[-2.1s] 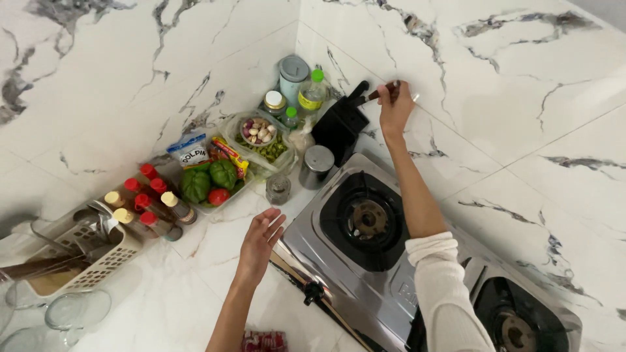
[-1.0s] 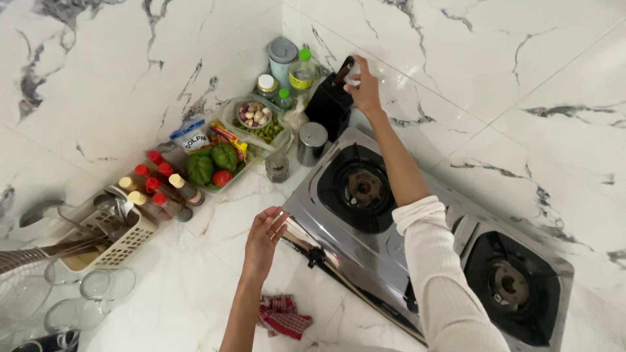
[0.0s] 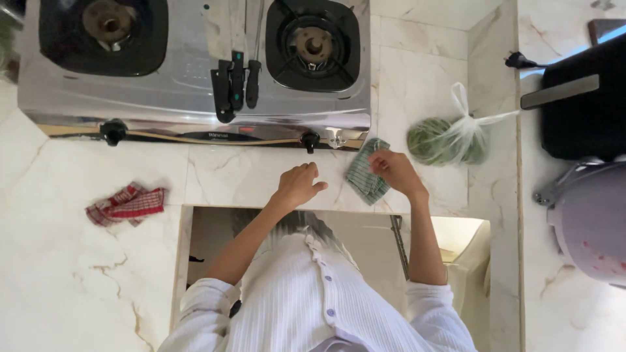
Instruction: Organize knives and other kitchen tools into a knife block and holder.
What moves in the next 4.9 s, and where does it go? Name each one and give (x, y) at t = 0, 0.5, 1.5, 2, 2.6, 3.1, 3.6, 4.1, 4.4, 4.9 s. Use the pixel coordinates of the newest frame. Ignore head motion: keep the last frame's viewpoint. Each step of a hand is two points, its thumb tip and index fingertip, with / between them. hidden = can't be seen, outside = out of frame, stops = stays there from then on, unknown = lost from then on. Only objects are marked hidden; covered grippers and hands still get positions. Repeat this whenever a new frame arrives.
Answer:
black-handled honing steel: (254, 65) (254, 65) (275, 58) outside outside outside outside outside stops
steel cleaver: (220, 41) (220, 41) (213, 38) (220, 45) (22, 44) outside outside outside outside outside
knife with black and teal handle: (238, 54) (238, 54) (230, 48) (230, 52) (13, 71) outside outside outside outside outside
long black-handled bread knife: (224, 59) (224, 59) (201, 34) (202, 31) outside outside outside outside outside outside
left hand: (325, 185)/(313, 176) (241, 69)/(205, 60) (251, 80)/(209, 64) (244, 79)/(205, 60) (93, 109)/(74, 109) outside outside outside outside outside
right hand: (373, 167)/(372, 161) (268, 100)/(271, 86) (291, 73)/(288, 64) outside outside outside outside outside (14, 41)/(6, 43) (11, 10)/(2, 3)

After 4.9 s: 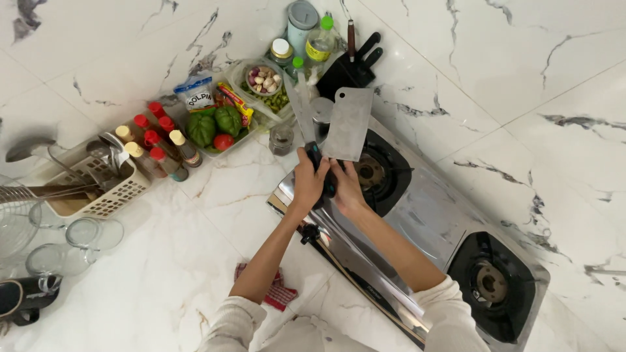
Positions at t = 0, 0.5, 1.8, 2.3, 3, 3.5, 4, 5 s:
steel cleaver: (347, 127) (374, 75) (362, 58) (368, 60) stops
knife with black and teal handle: (315, 147) (287, 149) (270, 151) (277, 151) (290, 154) (303, 138) (383, 115) (391, 46)
long black-handled bread knife: (300, 119) (275, 118) (260, 127) (267, 126) (277, 131) (279, 119) (298, 125) (294, 115)
left hand: (326, 157)/(310, 156) (295, 157)/(288, 155) (276, 163)/(266, 164) (282, 165)/(274, 164) (294, 162)/(287, 165) (300, 146)/(304, 145) (310, 151)/(316, 153) (300, 148)/(305, 153)
right hand: (334, 161)/(330, 152) (385, 103)/(385, 101) (363, 61)/(360, 50) (344, 34)/(341, 22) (351, 39)/(347, 21) (309, 167)/(322, 152) (410, 136)/(408, 127) (394, 49)/(399, 32)

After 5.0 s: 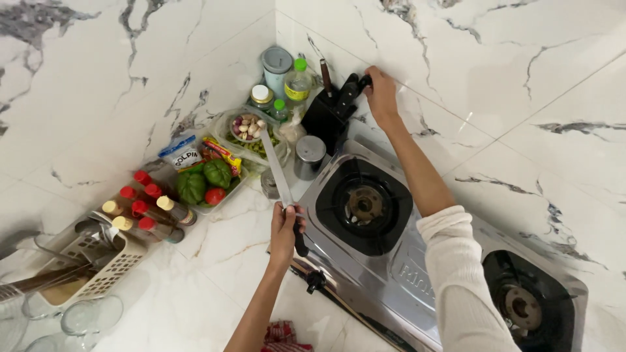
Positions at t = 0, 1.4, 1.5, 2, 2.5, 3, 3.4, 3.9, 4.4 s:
long black-handled bread knife: (278, 174) (357, 52) (356, 53) (358, 66) (367, 62) (381, 86) (385, 96) (371, 85) (363, 89)
left hand: (290, 205)/(296, 208) (322, 81)/(324, 67) (325, 85)/(328, 72) (335, 86)/(326, 71) (333, 91)/(328, 75) (337, 95)/(335, 80) (334, 94)/(331, 77) (334, 93)/(331, 77) (330, 94)/(327, 82)
right hand: (366, 88)/(367, 73) (397, 43)/(396, 50) (399, 42)/(396, 50) (387, 56)/(382, 57) (399, 41)/(398, 46) (407, 73)/(407, 78) (417, 84)/(415, 89) (366, 89)/(368, 91) (373, 97)/(374, 84)

